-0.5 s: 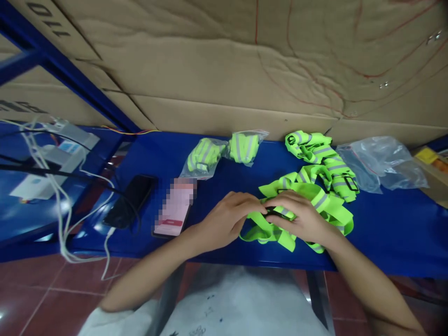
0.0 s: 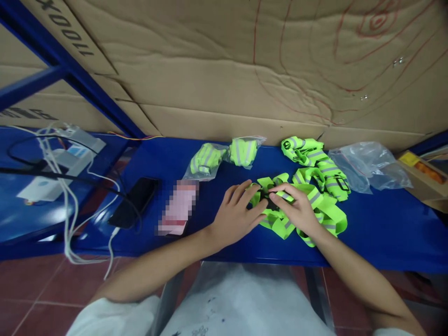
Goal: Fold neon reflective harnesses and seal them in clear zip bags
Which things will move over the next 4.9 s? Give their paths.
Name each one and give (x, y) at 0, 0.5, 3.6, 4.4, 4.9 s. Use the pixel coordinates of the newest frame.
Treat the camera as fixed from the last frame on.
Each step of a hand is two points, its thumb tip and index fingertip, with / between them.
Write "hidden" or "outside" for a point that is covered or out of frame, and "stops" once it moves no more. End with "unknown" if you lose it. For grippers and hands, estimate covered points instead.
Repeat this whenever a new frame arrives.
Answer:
neon reflective harness: (294, 205) (293, 205) (256, 211) (262, 191) (247, 193)
left hand: (264, 212)/(263, 201) (258, 211)/(259, 202) (126, 146)/(108, 140) (107, 151)/(85, 146) (129, 151)/(103, 129)
right hand: (271, 195)/(269, 194) (260, 224)/(255, 197) (426, 198)/(443, 195) (325, 161)/(317, 159) (260, 207)/(254, 193)

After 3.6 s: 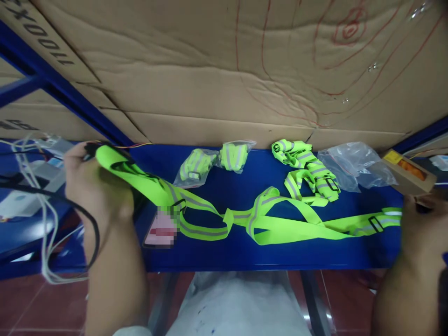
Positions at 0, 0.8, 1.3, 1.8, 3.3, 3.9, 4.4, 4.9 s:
neon reflective harness: (245, 217) (254, 196) (236, 199) (260, 190) (262, 192) (267, 188) (265, 183) (269, 181)
left hand: (107, 157)/(88, 152) (88, 162)/(63, 158) (107, 162)/(80, 140) (147, 160)/(130, 160) (154, 156)/(147, 153) (88, 168)/(57, 165) (73, 172)/(44, 168) (100, 168)/(69, 166)
right hand: (409, 195)/(424, 191) (312, 163)/(306, 162) (251, 212)/(245, 198) (263, 206)/(265, 180) (262, 200)/(260, 175) (287, 208)/(281, 184) (309, 174)/(298, 165) (305, 173)/(303, 162)

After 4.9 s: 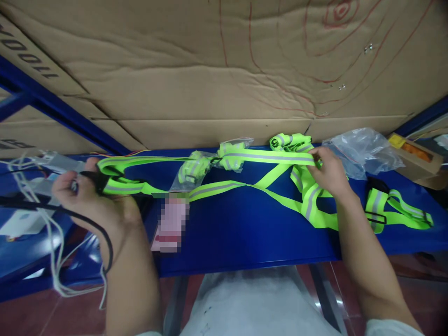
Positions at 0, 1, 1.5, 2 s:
left hand: (95, 181)/(64, 181) (80, 191)/(56, 184) (96, 187)/(64, 179) (112, 174)/(85, 164)
right hand: (306, 165)/(303, 155) (309, 173)/(298, 170) (318, 140)/(305, 137) (363, 196)/(357, 181)

